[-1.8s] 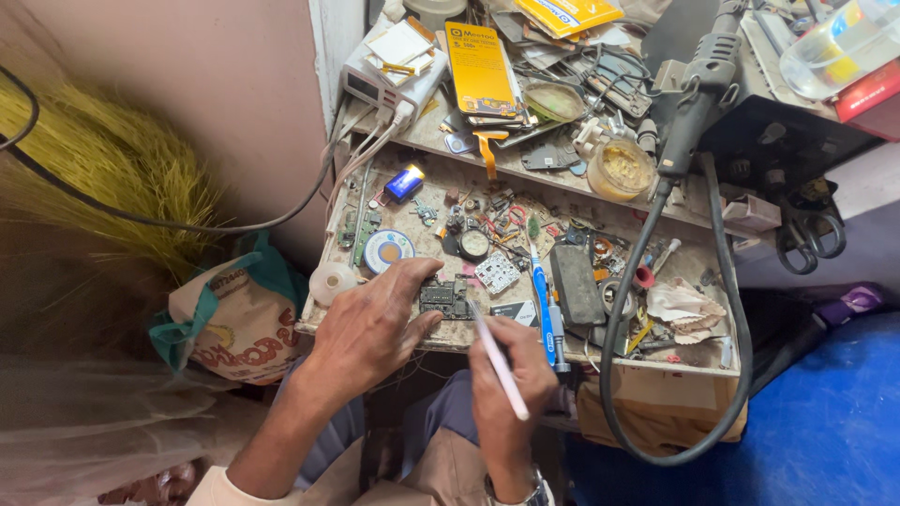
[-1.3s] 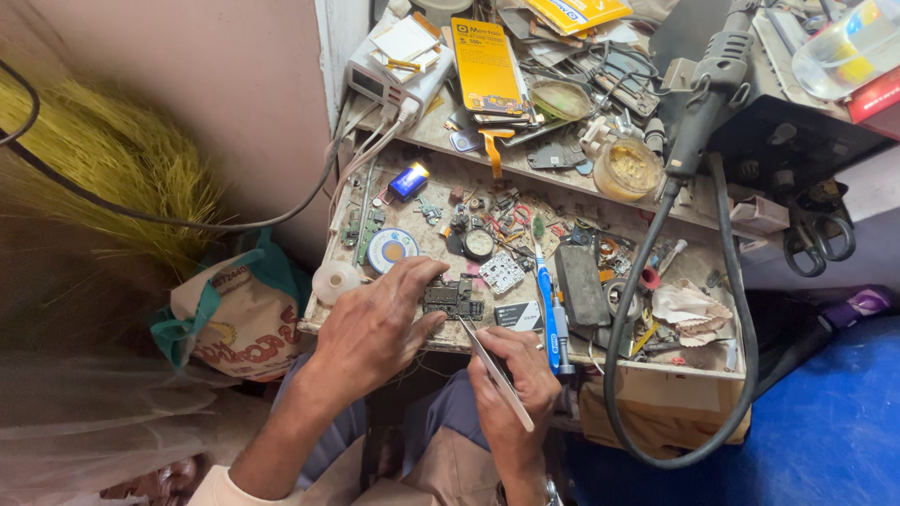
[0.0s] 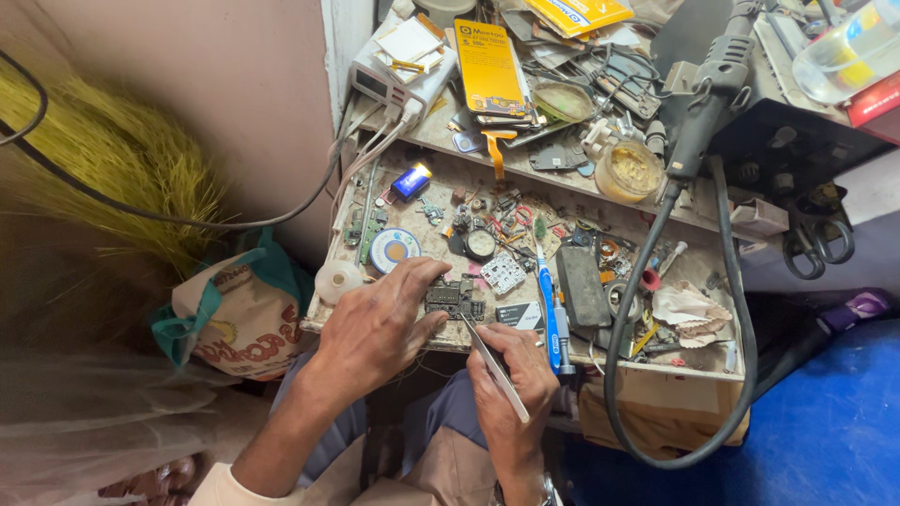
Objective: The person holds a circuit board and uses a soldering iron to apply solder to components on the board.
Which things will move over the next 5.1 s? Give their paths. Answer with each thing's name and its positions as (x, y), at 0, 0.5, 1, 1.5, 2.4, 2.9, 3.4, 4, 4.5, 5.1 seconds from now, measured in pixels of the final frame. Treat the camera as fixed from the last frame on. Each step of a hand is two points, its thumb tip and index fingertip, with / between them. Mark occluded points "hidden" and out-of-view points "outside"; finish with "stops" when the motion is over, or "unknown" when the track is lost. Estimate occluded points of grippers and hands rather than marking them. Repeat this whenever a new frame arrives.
metal tweezers: (495, 368) (537, 348) (528, 328) stops
right hand: (477, 350)/(483, 329) (501, 332)/(504, 318) (489, 318)/(496, 312) (486, 316)/(492, 309) stops

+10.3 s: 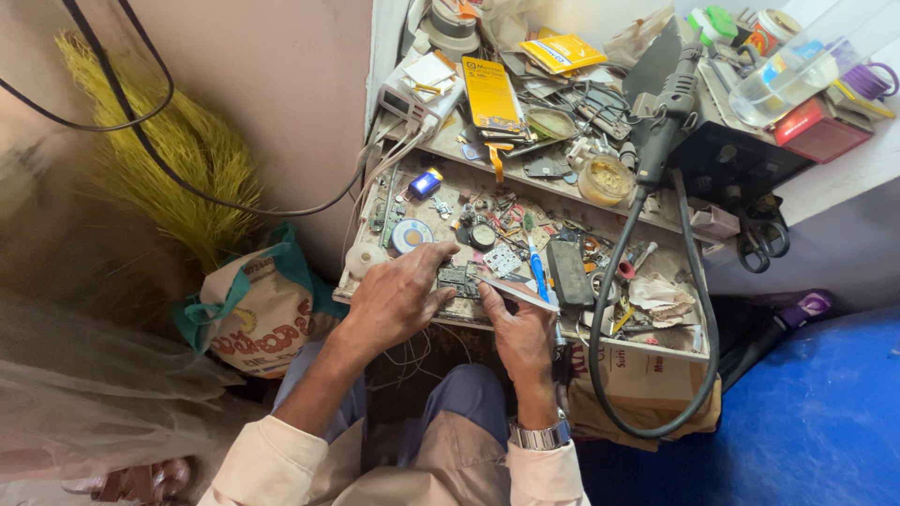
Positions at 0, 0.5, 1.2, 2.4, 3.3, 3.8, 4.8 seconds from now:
metal tweezers: (519, 295) (520, 294) (524, 296) (517, 293) (514, 292) (515, 294) (527, 263)
right hand: (483, 288)/(494, 280) (485, 289)/(494, 281) (488, 289)/(496, 281) (481, 286)/(491, 280) (480, 284)/(491, 279) (480, 283)/(491, 277) (520, 271)/(538, 293)

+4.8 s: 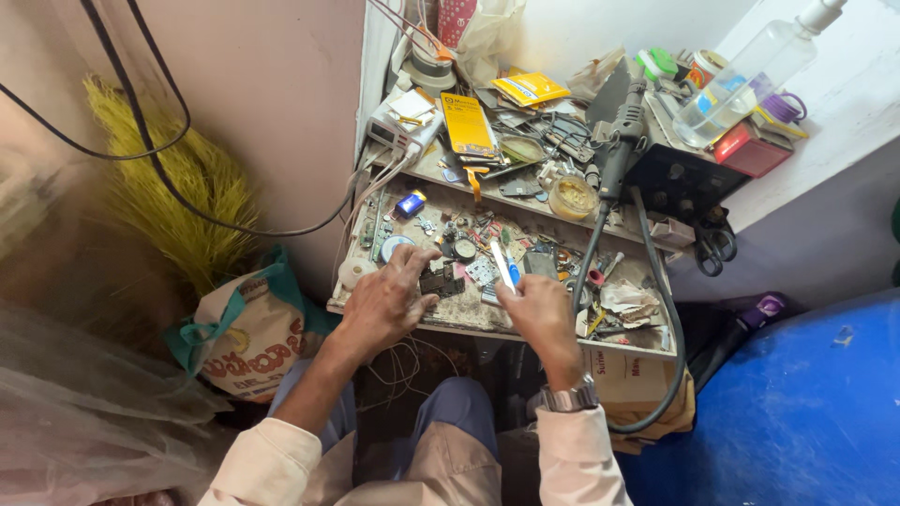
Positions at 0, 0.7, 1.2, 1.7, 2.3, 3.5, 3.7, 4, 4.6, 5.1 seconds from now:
small dark circuit board: (442, 282) (440, 281) (436, 266) (430, 268) (425, 263) (416, 271) (418, 273) (415, 271) (442, 287) (443, 288)
blue and white toothbrush: (513, 270) (512, 276) (512, 285) (460, 301) (448, 304) (476, 310) (478, 308) (471, 321) (525, 277) (506, 281)
left hand: (435, 302)/(435, 253) (431, 295)/(432, 261) (437, 280)/(438, 253) (417, 270)/(429, 261) (404, 265)/(416, 254) (401, 262)/(414, 256) (405, 264)/(416, 260) (401, 262)/(412, 257) (439, 281)/(440, 269) (434, 291)/(435, 266)
right hand: (498, 280)/(515, 301) (513, 288)/(527, 289) (507, 313)/(520, 315) (474, 325)/(472, 293) (466, 329)/(462, 301) (476, 342)/(481, 313) (478, 339)/(486, 309) (478, 353)/(482, 320) (523, 311)/(532, 286) (493, 305)/(491, 283)

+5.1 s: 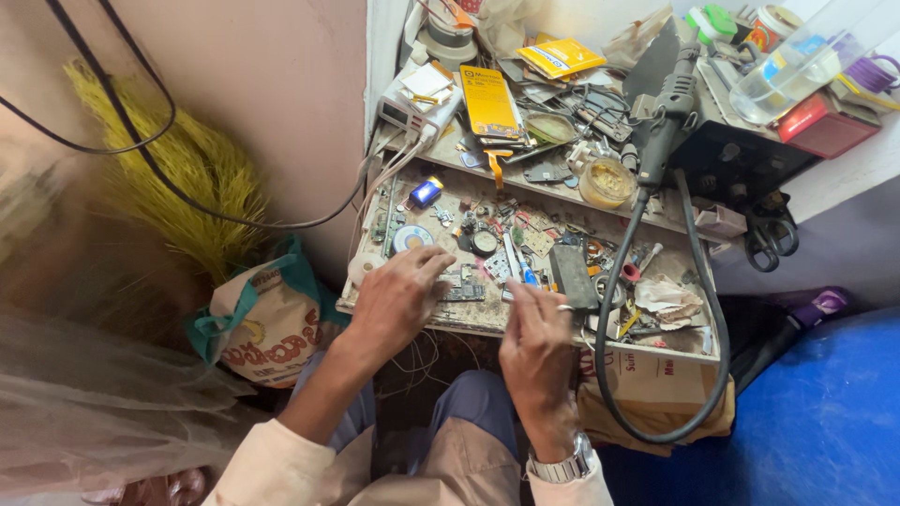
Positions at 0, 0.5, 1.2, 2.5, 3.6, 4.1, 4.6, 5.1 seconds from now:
left hand: (451, 287)/(451, 259) (448, 300)/(450, 246) (449, 297)/(449, 242) (449, 298)/(446, 239) (410, 279)/(435, 259) (399, 278)/(421, 252) (418, 283)/(422, 259) (425, 301)/(416, 294)
right hand: (516, 303)/(514, 279) (483, 301)/(491, 259) (489, 295)/(497, 256) (489, 294)/(489, 272) (522, 285)/(504, 271) (513, 279)/(497, 267) stops

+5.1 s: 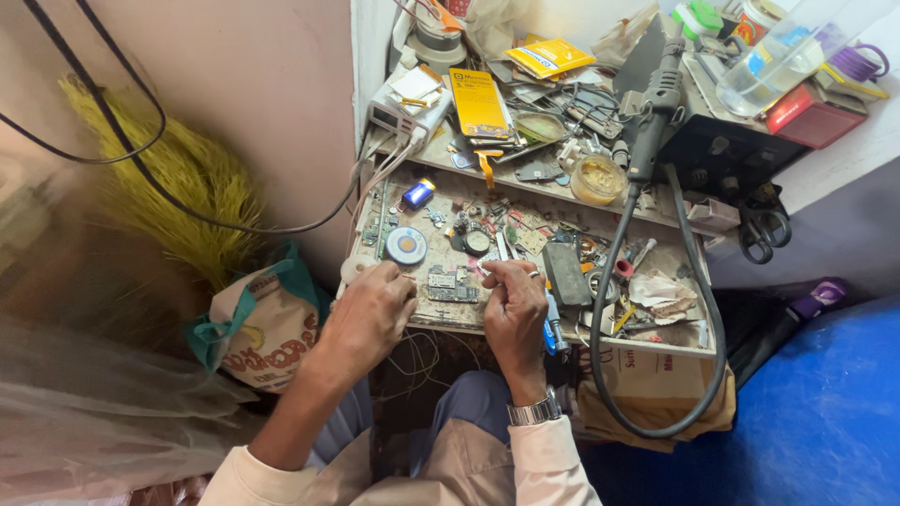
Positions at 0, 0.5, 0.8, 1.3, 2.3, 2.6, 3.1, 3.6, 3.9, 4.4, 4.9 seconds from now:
left hand: (415, 301)/(407, 295) (412, 285)/(417, 271) (415, 291)/(423, 281) (407, 292)/(407, 273) (385, 308)/(388, 287) (384, 336)/(362, 355) (378, 333)/(366, 335) (363, 361)/(376, 338) (368, 364)/(381, 341) (387, 381)/(403, 361) (386, 379)/(409, 364)
right hand: (502, 282)/(487, 267) (503, 282)/(487, 265) (502, 284)/(487, 264) (502, 285)/(486, 265) (576, 271)/(574, 255) (586, 304)/(592, 297) (574, 319)/(581, 312) (554, 315)/(560, 307) (556, 317)/(561, 310) (564, 316)/(566, 307) (585, 320)/(589, 316)

